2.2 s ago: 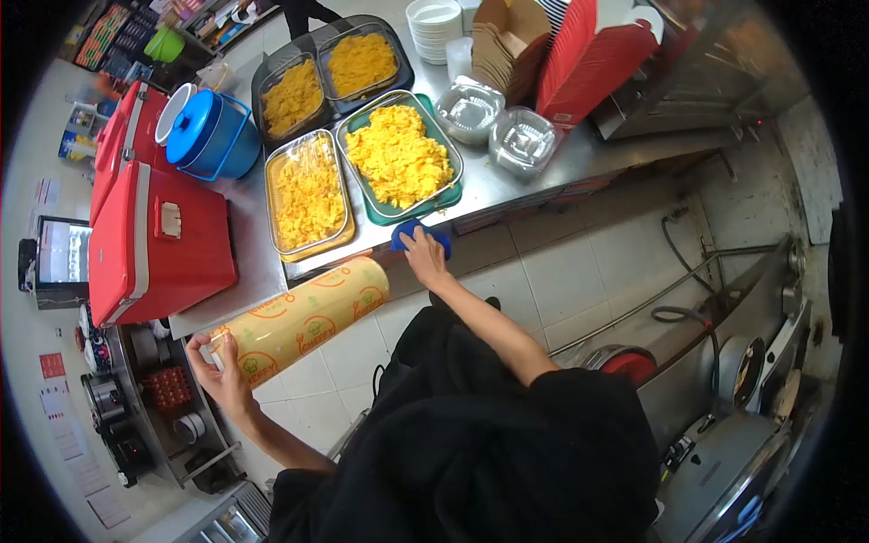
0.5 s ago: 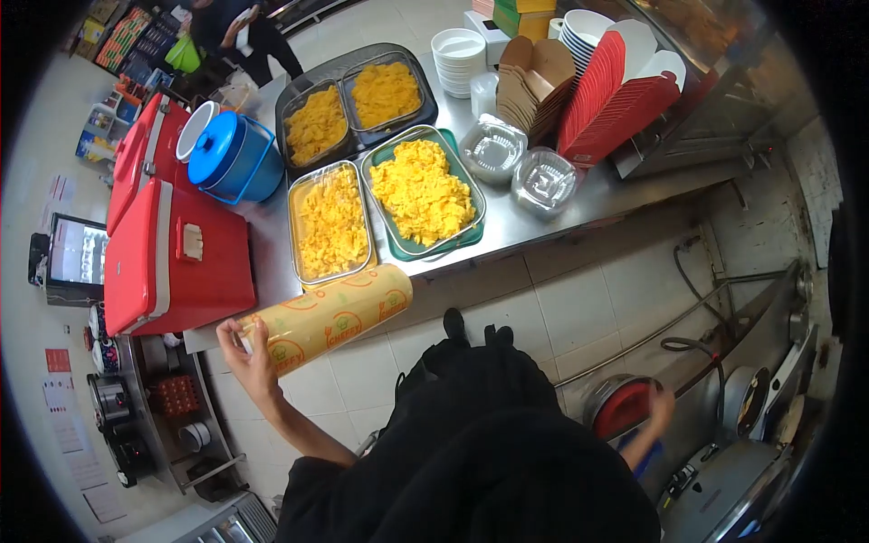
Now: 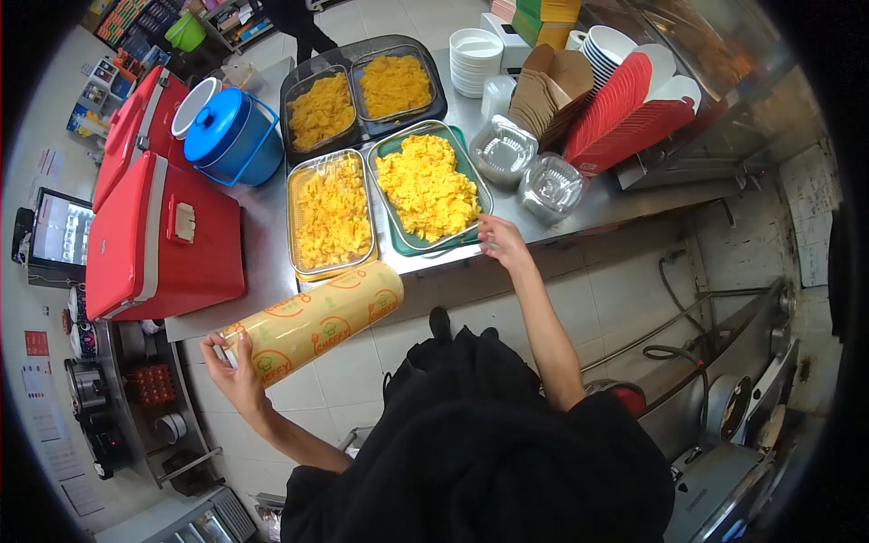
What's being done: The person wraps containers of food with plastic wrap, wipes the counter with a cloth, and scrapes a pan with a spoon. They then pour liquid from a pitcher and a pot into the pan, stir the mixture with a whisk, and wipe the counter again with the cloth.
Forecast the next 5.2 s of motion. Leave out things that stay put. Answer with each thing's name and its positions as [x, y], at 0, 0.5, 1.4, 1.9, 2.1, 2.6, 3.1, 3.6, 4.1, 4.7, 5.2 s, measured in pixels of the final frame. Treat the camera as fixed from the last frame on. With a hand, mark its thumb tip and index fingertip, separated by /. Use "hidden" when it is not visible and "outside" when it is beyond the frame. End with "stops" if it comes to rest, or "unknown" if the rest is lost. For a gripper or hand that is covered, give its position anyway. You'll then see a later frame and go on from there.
plastic wrap roll: [312, 323] [266, 302] [298, 164] [291, 111] [287, 112] [308, 99] [416, 79] [437, 83] [443, 72] [435, 82] [418, 105]
wrapped metal tray of scrambled eggs: [331, 213] [331, 213] [331, 213] [331, 213] [331, 213] [331, 213] [334, 208] [326, 230] [313, 230] stops
stack of clear clamshell containers: [551, 187] [562, 196] [569, 217] stops
stack of clear clamshell containers: [502, 149] [502, 149] [526, 167] [532, 171] stops
left hand: [241, 334]/[227, 343] [204, 315]/[194, 322] [204, 186]/[191, 201] [213, 133]/[199, 146] [214, 130]/[200, 143] [233, 115]/[220, 125] [315, 138]/[309, 141] [281, 227]/[279, 236] [368, 165]/[370, 167] [393, 142]/[394, 146] [371, 159]/[374, 165]
right hand: [485, 222]/[479, 219] [528, 212]/[534, 180] [476, 162]/[481, 171] [425, 127]/[432, 132] [451, 119]/[456, 124] [409, 119]/[412, 124] [459, 31]/[458, 39] [480, 33]/[482, 40] [488, 22]/[490, 31] [480, 39]/[480, 48] [473, 63]/[468, 72]

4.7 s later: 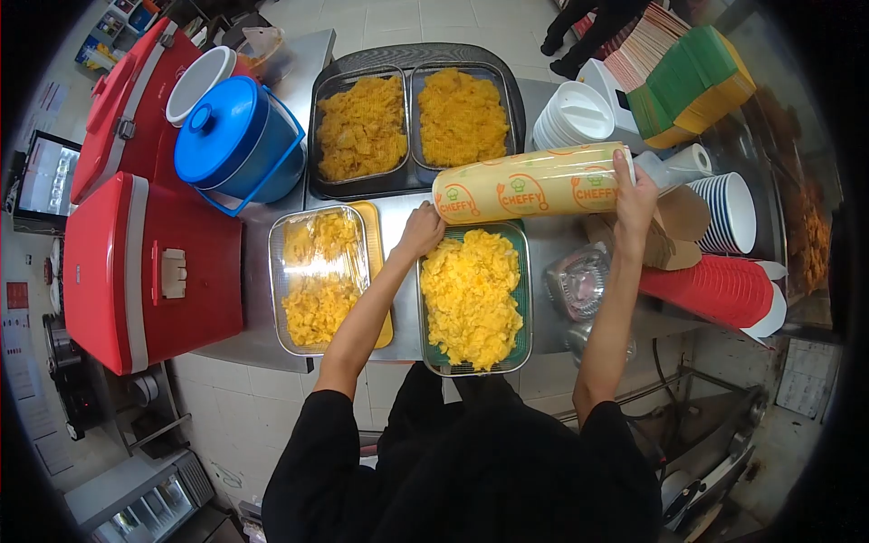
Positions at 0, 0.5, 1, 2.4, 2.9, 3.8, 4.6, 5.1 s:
plastic wrap roll: [532, 183] [492, 187] [462, 201] [461, 200] [462, 198] [472, 196] [465, 202] [487, 225]
green plastic lid: [474, 288] [466, 295] [476, 306] stops
left hand: [444, 215]/[443, 217] [413, 232]/[412, 236] [437, 233]/[432, 231] [404, 217]/[400, 210] [402, 213]/[398, 209] [418, 202]/[412, 192] [405, 191]/[399, 170] [423, 201]/[419, 202]
right hand: [617, 154]/[608, 160] [582, 161]/[570, 165] [538, 183]/[530, 182] [534, 189]/[531, 189] unknown

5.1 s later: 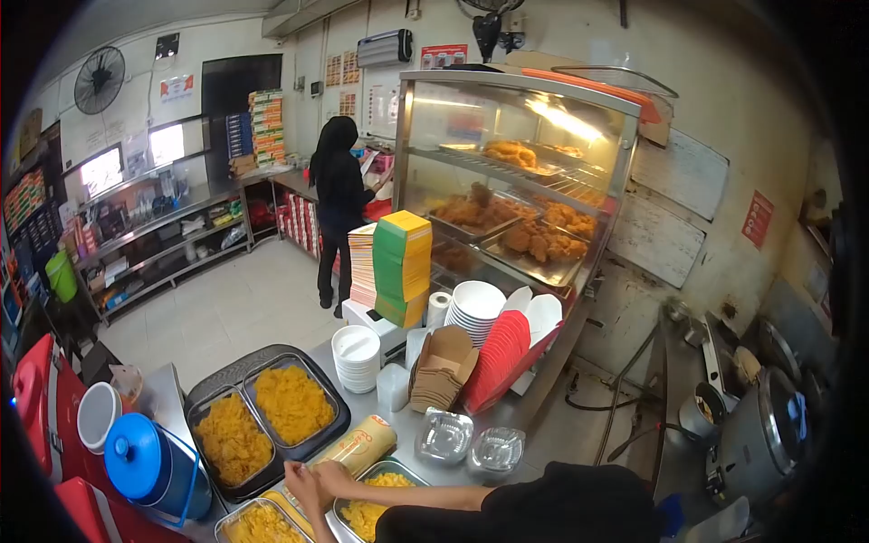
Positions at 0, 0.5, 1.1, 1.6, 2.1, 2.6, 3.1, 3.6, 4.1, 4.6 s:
left hand: [302, 466]/[300, 469] [296, 465]/[296, 467] [291, 465]/[290, 466] [291, 469]/[289, 468] [292, 470]/[291, 471] [278, 454]/[278, 457] [282, 435]/[281, 438] [285, 444]/[285, 449] [287, 447]/[290, 453] [290, 451]/[289, 450]
right hand: [315, 474]/[320, 475] [317, 484]/[320, 476] [330, 463]/[335, 461] [343, 455]/[357, 456] [357, 451]/[368, 449] [354, 431]/[349, 418] [364, 437]/[365, 430] [358, 425]/[360, 423] [358, 434]/[361, 430] [374, 419]/[384, 432]

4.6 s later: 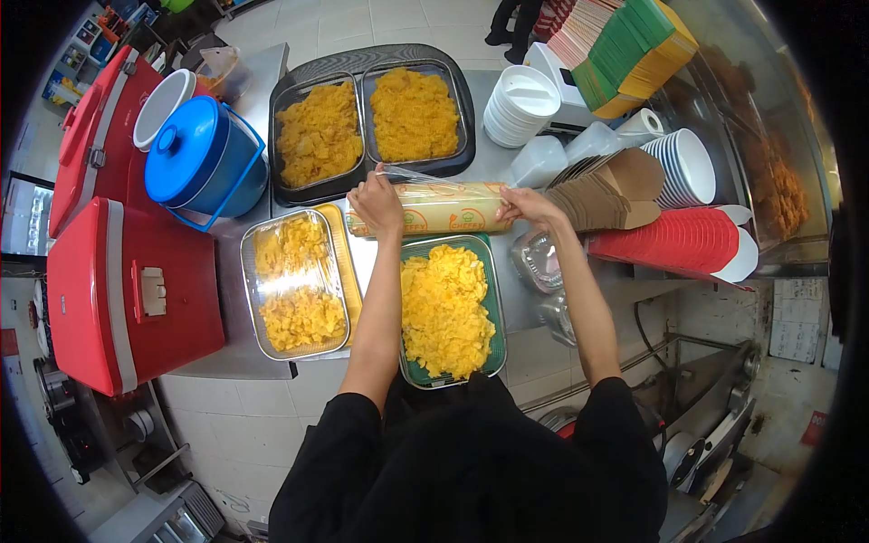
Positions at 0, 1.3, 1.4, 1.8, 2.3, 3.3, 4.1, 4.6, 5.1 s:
plastic wrap roll: [432, 209] [436, 207] [436, 206] [432, 208] [430, 201] [432, 216] [427, 201] [424, 205] [403, 176]
left hand: [378, 171]/[379, 168] [376, 177]/[377, 171] [377, 179]/[378, 173] [381, 180]/[380, 177] [292, 53]/[307, 80] [400, 403]/[404, 391] [364, 215]/[359, 206] [386, 258]/[384, 251] [380, 277]/[386, 274]
right hand: [501, 186]/[501, 207] [522, 188]/[525, 203] [519, 186]/[526, 201] [528, 178]/[529, 169] [618, 71]/[607, 63] [500, 340]/[500, 339] [492, 193]/[502, 183] [353, 233]/[351, 230] [328, 179]/[336, 180]

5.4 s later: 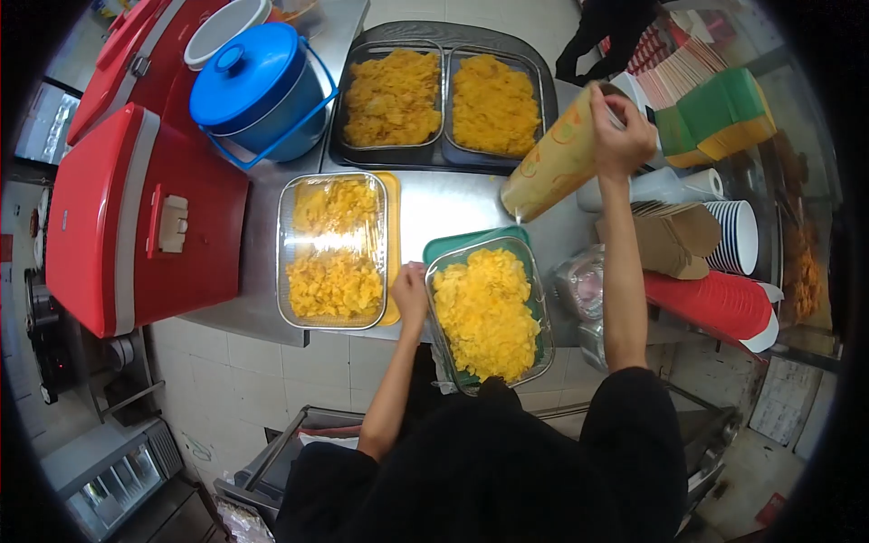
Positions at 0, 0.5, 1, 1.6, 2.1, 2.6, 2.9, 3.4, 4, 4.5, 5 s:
plastic wrap roll: [559, 156] [651, 193] [702, 483] [436, 489] [397, 453] [415, 485] hidden hidden hidden hidden hidden
metal mesh tray of scrambled eggs: [487, 314] [493, 318] [490, 322] [490, 322] [490, 322] [490, 322] [490, 322] [466, 305] [449, 278] stops
wrapped metal tray of scrambled eggs: [333, 250] [333, 250] [333, 250] [333, 250] [333, 250] [333, 250] [333, 250] [333, 250] [333, 252] [341, 249] [342, 202]
green plastic lid: [483, 301] [489, 306] [483, 311] [483, 311] [483, 311] [483, 311] [483, 311] [465, 293] [444, 277] [448, 270] [448, 270]
left hand: [415, 267]/[419, 268] [536, 249]/[526, 241] [468, 203]/[469, 193] [452, 423]/[445, 415] [427, 387]/[422, 384] [412, 407]/[405, 410] [401, 383]/[406, 375] [422, 282]/[411, 266] [278, 246]/[278, 244] [286, 245]/[288, 248] [443, 226]/[443, 199]
right hand: [589, 93]/[603, 108] [658, 140]/[668, 177] [735, 539]/[715, 542] [429, 500]/[419, 506] [365, 462]/[358, 465] [433, 436]/[432, 434] [555, 392]/[558, 386] [526, 352]/[524, 345] [501, 195]/[502, 196] [472, 176]/[474, 178] [535, 378]/[566, 370]

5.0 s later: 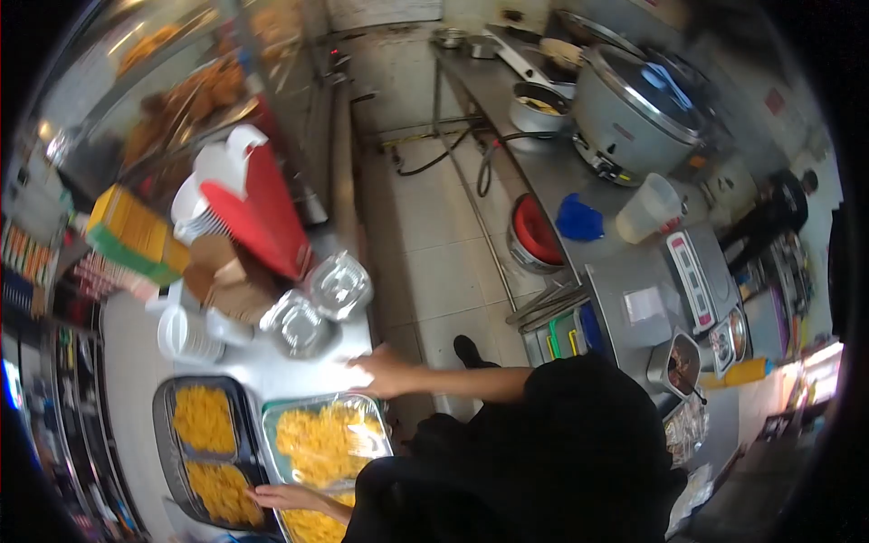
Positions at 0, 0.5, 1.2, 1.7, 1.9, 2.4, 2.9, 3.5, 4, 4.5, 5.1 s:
blue cloth: [580, 219] [554, 201] [484, 88] [493, 103] [494, 110] stops
cooking spoon: hidden hidden [574, 67] [574, 67] [573, 67] [571, 75] [564, 76] [577, 83] [560, 80] stops
left hand: [257, 490]/[247, 486] [377, 215]/[377, 220] [386, 82]/[386, 89] [476, 46]/[479, 52] [531, 48]/[534, 56] [529, 37]/[527, 43] [528, 36]/[524, 41] [529, 39]/[524, 43] stops
right hand: [356, 387]/[343, 358] [546, 191]/[556, 187] [482, 74]/[488, 69] [510, 70]/[511, 74] [557, 39]/[561, 42] [562, 40]/[566, 42] [553, 42]/[555, 45] [566, 51]/[568, 54] [554, 46]/[556, 50] stops

